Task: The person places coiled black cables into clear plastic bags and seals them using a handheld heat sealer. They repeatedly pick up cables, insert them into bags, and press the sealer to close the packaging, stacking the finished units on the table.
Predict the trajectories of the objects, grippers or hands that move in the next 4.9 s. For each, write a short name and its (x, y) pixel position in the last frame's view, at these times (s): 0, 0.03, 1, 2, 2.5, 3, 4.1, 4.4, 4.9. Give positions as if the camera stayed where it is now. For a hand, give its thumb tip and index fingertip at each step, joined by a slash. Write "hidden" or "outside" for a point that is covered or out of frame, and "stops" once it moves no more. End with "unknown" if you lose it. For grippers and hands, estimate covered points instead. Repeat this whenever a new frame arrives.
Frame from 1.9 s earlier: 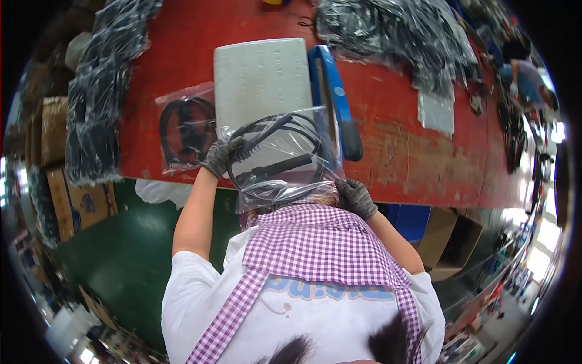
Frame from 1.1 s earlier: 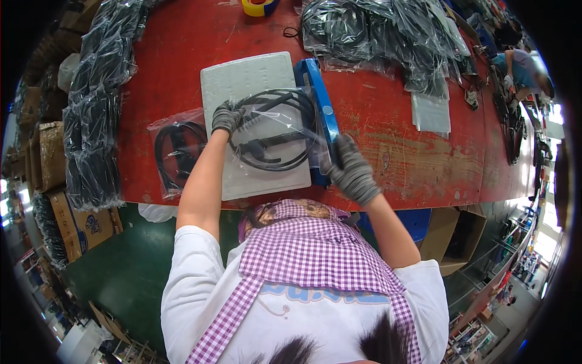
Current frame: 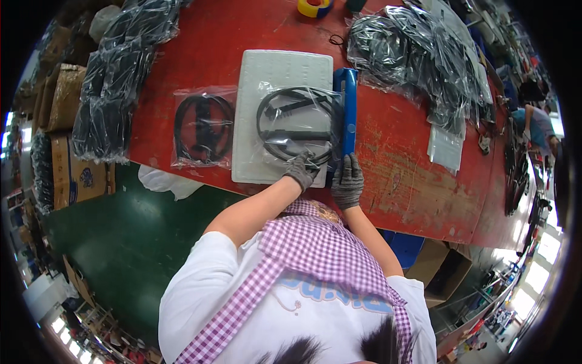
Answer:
bagged black cable: (296, 126) (296, 126) (215, 125) (208, 132) (203, 123) stops
bagged black cable: hidden hidden (378, 43) (368, 43) (301, 144) (308, 150) (302, 135) (297, 131) (298, 130)
left hand: (306, 151)/(308, 154) (307, 150)/(309, 153) (190, 127)/(190, 124) (180, 128)/(173, 131) (251, 131)/(279, 135) (274, 123)/(275, 120) (270, 115)/(269, 112) (263, 111)/(261, 109) (265, 139)/(264, 139)
right hand: (341, 170)/(347, 156) (341, 170)/(348, 156) (386, 109)/(380, 111) (400, 33)/(398, 32) (384, 131)/(369, 128) (355, 190)/(355, 190) (380, 135)/(384, 127) (339, 174)/(351, 158) (338, 174)/(347, 159)

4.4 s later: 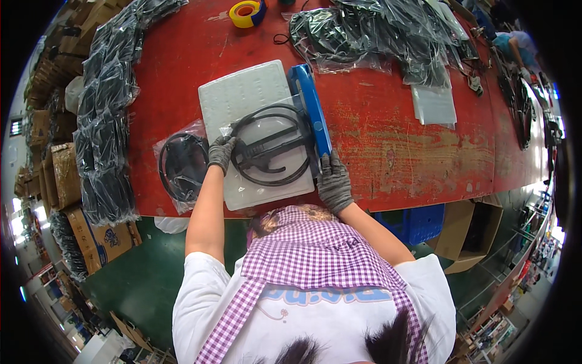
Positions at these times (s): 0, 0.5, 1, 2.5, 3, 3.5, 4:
blue heat sealer: (313, 118) (311, 118) (307, 122) (294, 127) (294, 127) (294, 127) (308, 120)
bagged black cable: (271, 146) (270, 145) (270, 149) (191, 166) (185, 166) stops
bagged black cable: hidden hidden hidden (325, 23) (263, 184) (278, 158) (270, 138)
left hand: (234, 138)/(232, 137) (245, 164)/(245, 163) (247, 159)/(254, 157) (210, 192)/(207, 195) (232, 171)/(251, 165) (244, 148)/(246, 144) (236, 130)/(236, 127)
right hand: (321, 175)/(327, 156) (321, 175)/(324, 159) (322, 174)/(324, 159) (357, 9)/(354, 0) (325, 168)/(326, 173) (339, 182)/(338, 187) (321, 168)/(327, 148)

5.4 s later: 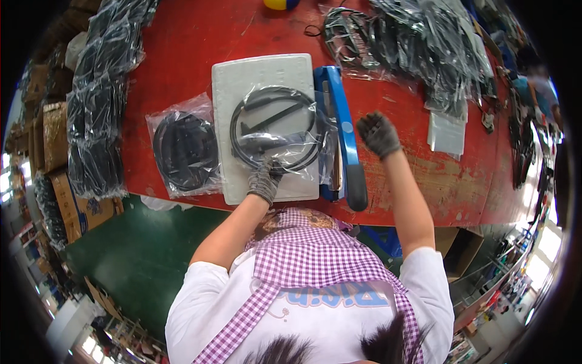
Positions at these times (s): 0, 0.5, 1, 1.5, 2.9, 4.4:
blue heat sealer: (339, 136) (339, 136) (339, 136) (339, 136) (336, 126) (319, 124)
bagged black cable: (276, 129) (190, 139) (185, 149) (180, 156) (180, 156) hidden
bagged black cable: (350, 40) (352, 42) (383, 24) (313, 161) (280, 127) (262, 123)
left hand: (269, 158)/(269, 158) (160, 147)/(162, 142) (164, 133)/(157, 129) (261, 151)/(293, 156) (243, 122)/(243, 123) (238, 138)/(236, 142)
right hand: (376, 114)/(367, 115) (351, 63)/(346, 63) (395, 29)/(393, 24) (392, 182)/(377, 188) (340, 174)/(354, 154) (323, 183)/(329, 167)

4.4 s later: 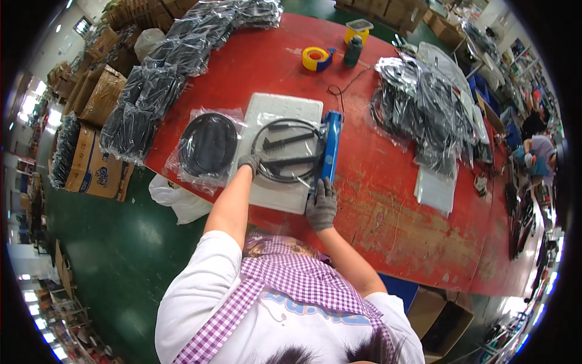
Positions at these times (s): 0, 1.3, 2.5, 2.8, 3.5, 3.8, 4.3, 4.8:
blue heat sealer: (328, 153) (352, 167) stops
stack of bagged black cables: (208, 146) (231, 140) (242, 113) (239, 112) (232, 114) (228, 111) (251, 82) (262, 42)
left hand: (264, 154)/(261, 159) (218, 162)/(226, 165) (217, 128)/(218, 131) (212, 126)/(216, 131) (207, 120)/(216, 124) (209, 128)/(214, 127) (233, 93)/(233, 93) (252, 50)/(254, 50)
right hand: (319, 196)/(327, 181) (248, 149)/(257, 150) (236, 158)/(241, 165) (248, 125)/(258, 130) (250, 83)/(249, 89) (254, 84)/(261, 86) (227, 141)/(238, 139) (237, 144)/(249, 135)

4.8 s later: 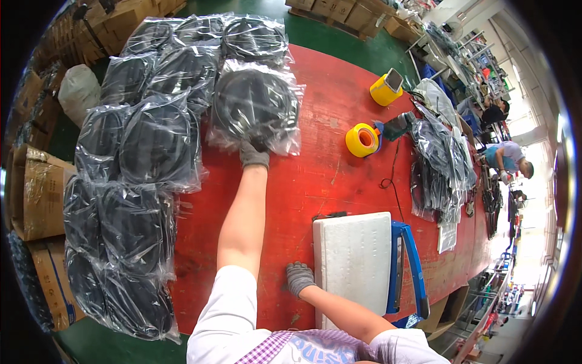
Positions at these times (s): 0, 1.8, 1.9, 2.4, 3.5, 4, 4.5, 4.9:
blue heat sealer: (407, 268) (396, 271) (398, 271) (416, 276) (416, 276) (416, 276) (414, 274) (412, 268)
white foam block: (354, 268) (343, 268) (340, 279) (359, 280) (368, 283) stops
bagged black cable: hidden hidden hidden (433, 201) (450, 307) (392, 316) (377, 279) (385, 282)
left hand: (251, 131)/(254, 130) (310, 282)/(301, 263) (316, 293)/(309, 275) (361, 311)/(357, 299) (411, 317)/(409, 309) (367, 303)/(365, 300) (370, 267)/(366, 266) (376, 262)/(374, 262)
right hand: (286, 287)/(292, 269) (391, 292)/(390, 289) (389, 301)/(389, 291) (426, 237)/(428, 239) (487, 296)/(481, 297) (415, 321)/(410, 324) (424, 292)/(426, 281) (408, 303)/(417, 293)

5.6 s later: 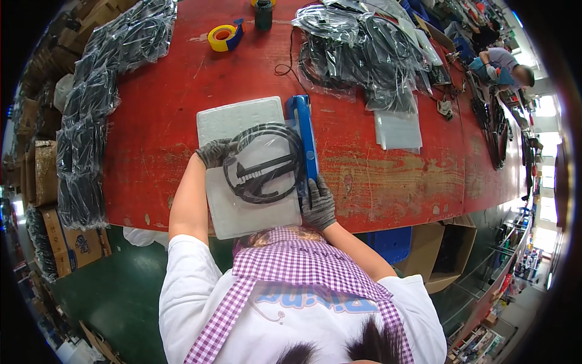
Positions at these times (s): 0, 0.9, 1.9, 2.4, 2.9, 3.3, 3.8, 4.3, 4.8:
bagged black cable: (264, 164) (262, 163) (174, 191) (177, 183) stops
bunch of bagged black cables: (327, 64) (327, 64) (321, 64) (339, 99) (359, 157) (362, 162) stops
bagged black cable: hidden (328, 20) (328, 20) (328, 20) (328, 20) (313, 29) (308, 18) (282, 267) (288, 176)
left hand: (236, 142)/(237, 145) (235, 180)/(235, 178) (185, 219)/(186, 219) (202, 207)/(192, 204) (241, 210)/(212, 190) (239, 215)/(210, 194) (242, 202)/(218, 185) (237, 240)/(249, 234) (250, 183)/(254, 178)
right hand: (307, 198)/(312, 181) (312, 187)/(317, 169) (324, 68)/(318, 64) (361, 118)/(363, 118) (376, 150)/(382, 143) (327, 51)/(321, 59) outside/(314, 3) (327, 238)/(325, 239) (333, 150)/(334, 150)

